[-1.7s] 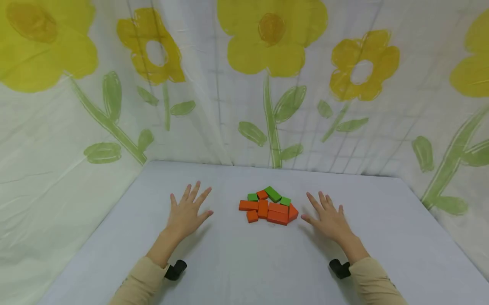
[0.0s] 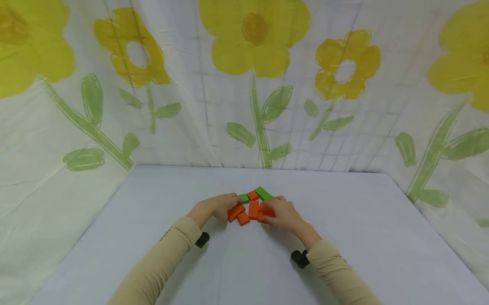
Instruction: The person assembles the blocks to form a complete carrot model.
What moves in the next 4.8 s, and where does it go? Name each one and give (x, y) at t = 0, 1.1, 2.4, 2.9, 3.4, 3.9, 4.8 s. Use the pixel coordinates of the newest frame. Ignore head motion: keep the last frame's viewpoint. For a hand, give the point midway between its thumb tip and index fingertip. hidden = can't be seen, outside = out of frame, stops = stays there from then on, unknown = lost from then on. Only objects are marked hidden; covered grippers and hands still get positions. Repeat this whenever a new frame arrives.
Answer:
orange rectangular block: (236, 212) (248, 234) stops
orange rectangular block: (254, 209) (253, 209) (263, 232) (261, 236) stops
left hand: (231, 213) (243, 236) (246, 238) stops
right hand: (259, 211) (252, 211) (261, 233) (258, 238) (261, 224) (271, 221) (262, 222)

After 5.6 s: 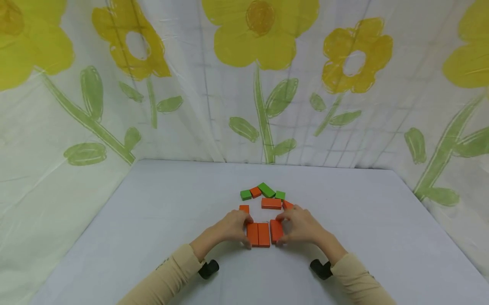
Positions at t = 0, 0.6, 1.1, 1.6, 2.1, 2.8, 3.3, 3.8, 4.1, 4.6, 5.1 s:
orange square block: (244, 209) (244, 209) (244, 209) (244, 209) (248, 207) (262, 249) (260, 254) stops
right hand: (274, 232) (272, 236) (271, 233) (248, 210) (248, 209) (262, 249) (258, 256) (258, 255) (258, 254) (256, 225) (258, 199)

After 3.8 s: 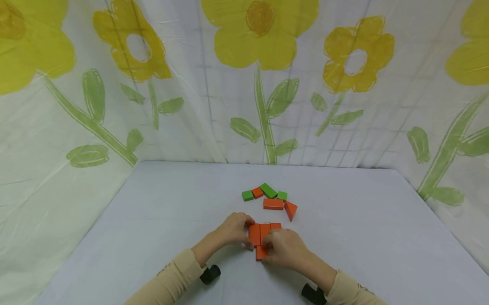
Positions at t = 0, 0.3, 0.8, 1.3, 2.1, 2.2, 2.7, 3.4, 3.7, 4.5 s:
orange square block: (258, 192) (258, 192) (258, 192) (256, 193) (255, 192) (255, 193) (265, 208) (273, 256) stops
right hand: (260, 256) (260, 254) (258, 226) (260, 199) (257, 193) (258, 195) (263, 210) (273, 258) (271, 258) (270, 245)

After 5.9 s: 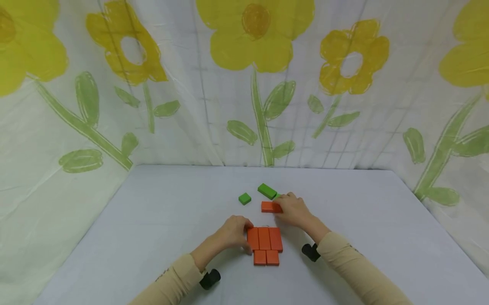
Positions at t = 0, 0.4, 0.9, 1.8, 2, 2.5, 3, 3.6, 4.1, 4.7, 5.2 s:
orange rectangular block: (271, 207) (269, 209) (267, 238) (267, 275) (267, 272) stops
orange triangular block: (289, 212) (289, 212) (289, 212) (289, 212) (289, 212) (289, 212) (289, 212) (291, 215) (293, 221) (274, 271) (271, 287)
right hand: (272, 210) (270, 211) (267, 240) (266, 277) (265, 275) (266, 273) (270, 253) (289, 210) (296, 222) (276, 270) (272, 286)

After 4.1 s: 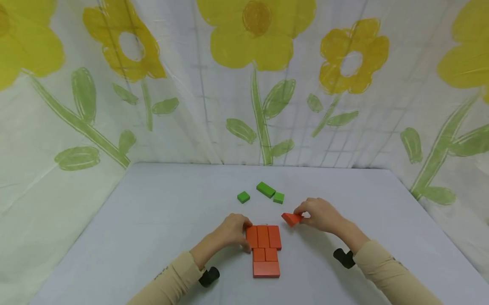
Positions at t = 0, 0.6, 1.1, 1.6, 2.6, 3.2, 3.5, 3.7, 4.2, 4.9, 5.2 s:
orange triangular block: (292, 219) (274, 270) (270, 286) (267, 283) stops
green rectangular block: (266, 189) (266, 189) (266, 189) (266, 189) (266, 189) (266, 189) (266, 189) (265, 189) (261, 191) (261, 218) (262, 218)
right hand: (294, 220) (275, 268) (272, 285) (268, 281) (269, 277) (276, 199) (271, 192) (268, 194) (264, 195) (263, 215) (263, 216)

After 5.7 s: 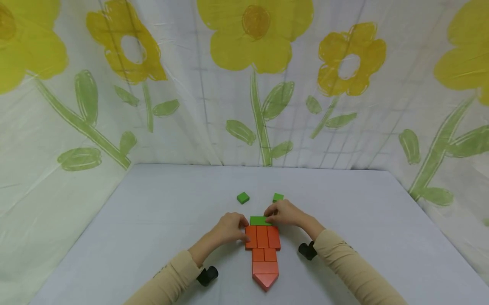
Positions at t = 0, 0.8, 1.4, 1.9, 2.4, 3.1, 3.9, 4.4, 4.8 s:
green square block: (243, 197) (243, 197) (242, 197) (246, 201) (249, 211) stops
green square block: (278, 197) (278, 197) (278, 197) hidden hidden hidden (276, 202) (271, 209) (269, 211)
right hand: (262, 220) (262, 218) (243, 196) (245, 201) (248, 211) (255, 198) (278, 201) (273, 213) (271, 215)

